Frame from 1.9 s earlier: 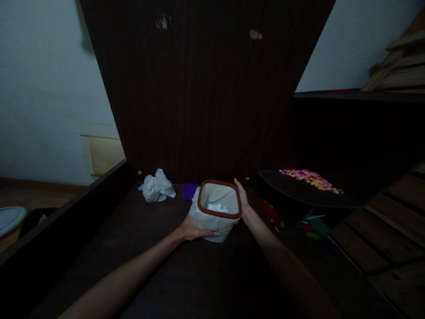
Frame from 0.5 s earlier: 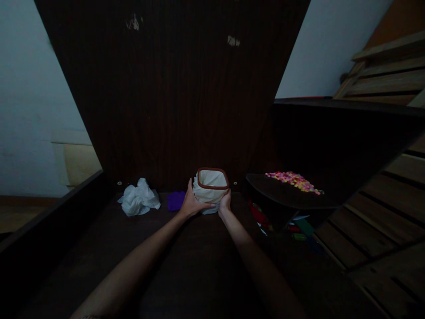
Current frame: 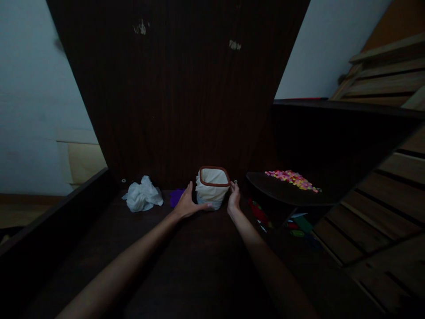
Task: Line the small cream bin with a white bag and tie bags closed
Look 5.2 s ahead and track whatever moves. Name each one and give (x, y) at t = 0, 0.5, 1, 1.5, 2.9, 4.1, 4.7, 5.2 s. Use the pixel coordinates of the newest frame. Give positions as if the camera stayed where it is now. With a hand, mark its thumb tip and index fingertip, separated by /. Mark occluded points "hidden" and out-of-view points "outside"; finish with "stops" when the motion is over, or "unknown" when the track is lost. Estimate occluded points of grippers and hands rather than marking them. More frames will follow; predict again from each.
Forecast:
right hand: (232, 180)/(230, 179) (232, 187)/(237, 168) (184, 256)/(183, 233) (189, 250)/(184, 229) stops

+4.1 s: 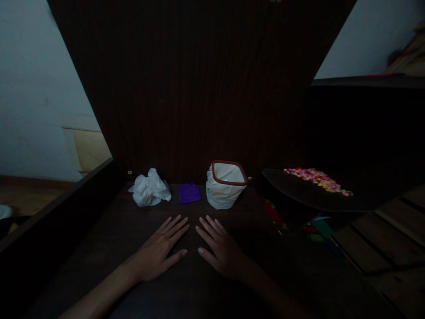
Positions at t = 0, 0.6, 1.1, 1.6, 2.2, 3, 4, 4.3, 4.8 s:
small cream bin: (225, 190) (225, 190) (225, 190) (225, 190) (227, 191) (225, 192) (202, 227) (199, 237) (197, 239)
brown bin rim ring: (229, 173) (229, 173) (229, 173) (229, 173) (229, 174) (227, 174) (203, 202) (198, 212) (196, 217)
white bin liner bag: (225, 187) (225, 187) (225, 187) (225, 187) (227, 188) (226, 190) (202, 220) (199, 229) (197, 231)
right hand: (199, 253)/(195, 230) (200, 252)/(195, 230) (199, 252)/(195, 230) (198, 252)/(194, 228) (198, 252)/(194, 230) (204, 244)/(199, 233) (242, 220)/(244, 237) (240, 220)/(242, 237) (227, 205)/(222, 203)

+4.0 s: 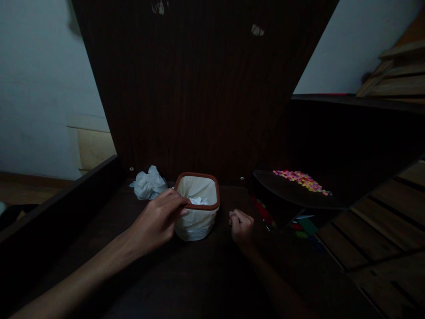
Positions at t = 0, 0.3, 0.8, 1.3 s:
small cream bin: (197, 215) (194, 224) (192, 226) (189, 228)
brown bin rim ring: (197, 191) (193, 199) (192, 203) (190, 204)
white bin liner bag: (197, 209) (194, 216) (192, 218) (189, 217)
left hand: (186, 208)/(192, 208) (181, 218)/(189, 220) (179, 226)/(188, 224) (179, 229)/(188, 227)
right hand: (232, 212)/(233, 226) (230, 211)/(231, 226) (218, 194)/(214, 193) (195, 235)/(190, 180)

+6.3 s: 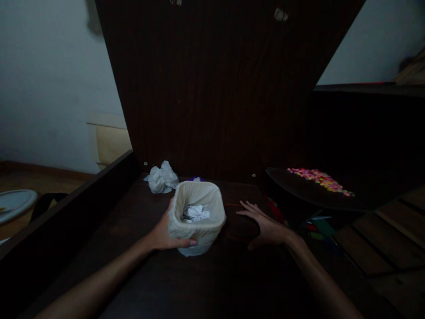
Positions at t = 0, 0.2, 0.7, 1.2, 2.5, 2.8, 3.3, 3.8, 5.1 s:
white bin liner bag: (197, 218) (196, 218) (195, 220) (195, 215) (190, 211) (191, 211) (196, 205) (198, 191) (201, 184)
left hand: (195, 246)/(190, 198) (189, 251)/(182, 193) (173, 244)/(179, 210) (171, 224)/(175, 225) (158, 227)/(170, 218) (151, 223)/(164, 210) (159, 213)/(154, 187) (149, 188)/(151, 191) (182, 161)/(177, 158)
right hand: (249, 252)/(236, 215) (241, 241)/(235, 213) (217, 238)/(215, 227) (218, 228)/(215, 224) (231, 211)/(225, 201) (236, 219)/(233, 204) (235, 200)/(233, 195) (247, 180)/(245, 192) (238, 170)/(233, 164)

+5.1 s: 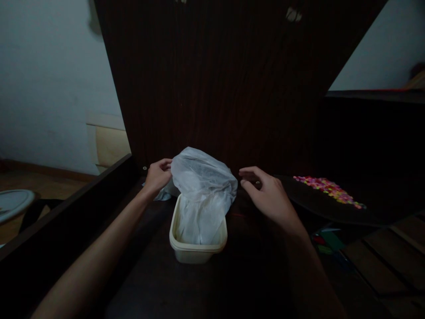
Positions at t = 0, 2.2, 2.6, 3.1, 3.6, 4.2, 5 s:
white bin liner bag: (203, 193) (218, 195) (214, 194) (222, 185) (217, 189) (226, 191) (224, 186)
left hand: (183, 168)/(178, 165) (213, 187)/(209, 183) (206, 171)/(199, 173) (222, 197)/(217, 201) (204, 176)/(200, 170) (211, 186)/(216, 172) (222, 203)/(219, 155)
right hand: (244, 180)/(238, 173) (254, 162)/(226, 157) (253, 160)/(235, 161) (227, 185)/(212, 178) (226, 174)/(224, 168) (220, 176)/(222, 165) (224, 177)/(221, 167)

